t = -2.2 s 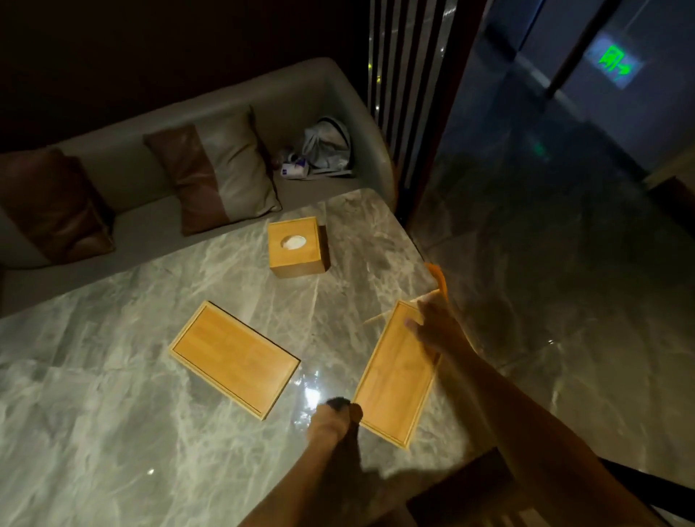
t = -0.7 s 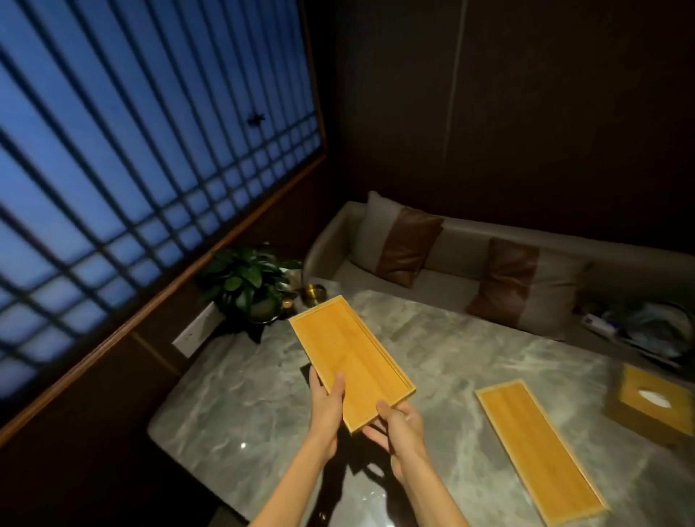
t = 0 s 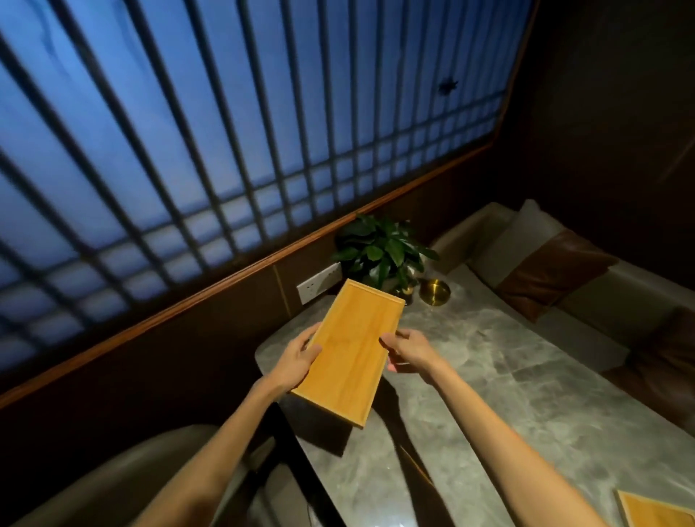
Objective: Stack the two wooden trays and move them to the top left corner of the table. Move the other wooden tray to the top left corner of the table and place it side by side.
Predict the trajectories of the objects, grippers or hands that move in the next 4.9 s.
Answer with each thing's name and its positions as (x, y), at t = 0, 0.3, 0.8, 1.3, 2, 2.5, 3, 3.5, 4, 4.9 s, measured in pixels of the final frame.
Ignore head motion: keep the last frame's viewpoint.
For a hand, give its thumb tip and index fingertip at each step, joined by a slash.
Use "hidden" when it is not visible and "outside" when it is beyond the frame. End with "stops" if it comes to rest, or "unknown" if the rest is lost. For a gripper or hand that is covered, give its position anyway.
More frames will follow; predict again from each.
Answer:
rectangular wooden tray: (350, 350) (330, 337) (339, 337) (333, 328) (325, 319) stops
rectangular wooden tray: (662, 514) (662, 514) (662, 514) (662, 514) (662, 514) (662, 514) (662, 514) (662, 514) (662, 514) outside
left hand: (323, 339)/(323, 322) (296, 321)/(296, 322) (295, 341)/(287, 351) (291, 325)/(291, 341) (298, 321)/(295, 323) (317, 352)/(318, 326) (326, 326)/(326, 321) (506, 414)/(503, 370) outside/(685, 512) outside
right hand: (381, 332)/(381, 338) (352, 340)/(348, 336) (353, 330)/(362, 326) (350, 318)/(359, 317) (339, 325)/(353, 307) (335, 341)/(341, 316) (357, 325)/(370, 312) (542, 459)/(603, 428) outside outside

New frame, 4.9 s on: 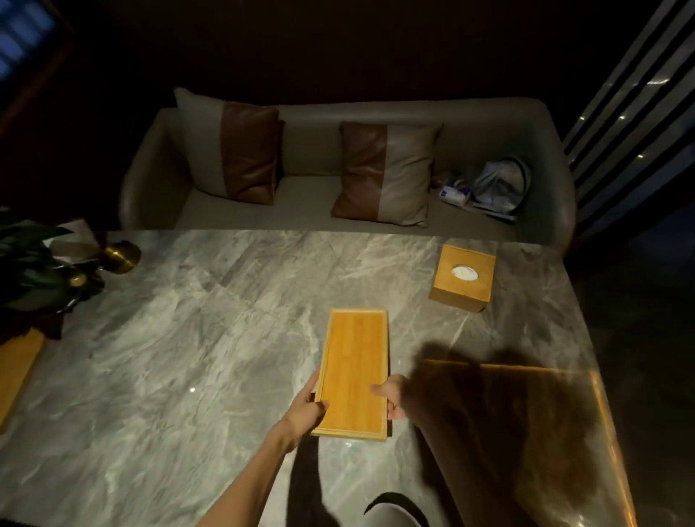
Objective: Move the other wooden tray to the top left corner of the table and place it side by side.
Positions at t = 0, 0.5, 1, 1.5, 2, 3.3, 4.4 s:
rectangular wooden tray: (354, 372) (260, 331) (153, 340) (104, 401) (89, 378) (81, 376) (56, 377)
left hand: (327, 404)/(322, 368) (187, 382)/(194, 375) outside/(0, 362) outside outside outside outside
right hand: (368, 389)/(380, 391) (242, 363)/(247, 359) (87, 361)/(100, 365) (19, 391)/(43, 393) (61, 376)/(51, 386) (66, 365)/(82, 353) (55, 364)/(67, 356)

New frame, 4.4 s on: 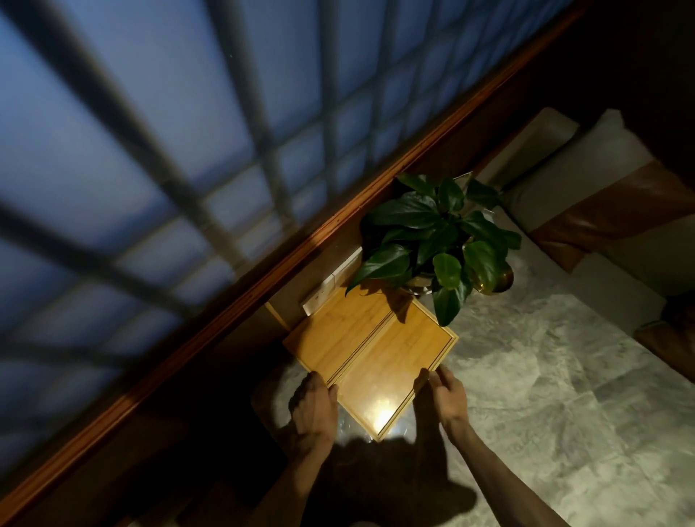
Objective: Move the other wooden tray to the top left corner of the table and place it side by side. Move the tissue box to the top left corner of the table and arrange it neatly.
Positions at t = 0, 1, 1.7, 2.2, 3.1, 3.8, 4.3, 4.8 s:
left hand: (338, 387)/(321, 381) (505, 439)/(492, 402) outside outside outside outside outside outside
right hand: (431, 374)/(431, 364) (564, 482)/(589, 436) outside outside outside outside outside outside

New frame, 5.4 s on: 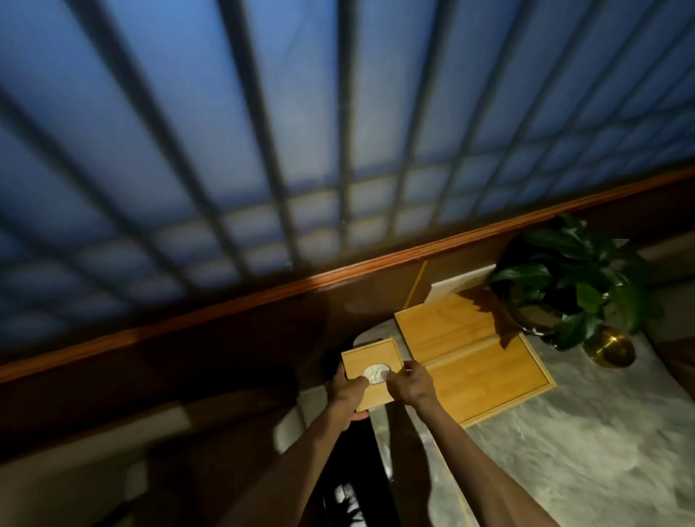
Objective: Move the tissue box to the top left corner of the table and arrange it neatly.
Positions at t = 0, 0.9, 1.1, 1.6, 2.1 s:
wooden tissue box: (376, 374) (380, 336) stops
left hand: (367, 380)/(351, 361) (359, 379)/(361, 346) (361, 375)/(363, 345) (373, 370)/(371, 341) (373, 371)/(373, 348)
right hand: (385, 373)/(393, 374) (395, 372)/(405, 337) (396, 374)/(407, 337) (388, 367)/(398, 336) (395, 369)/(396, 344)

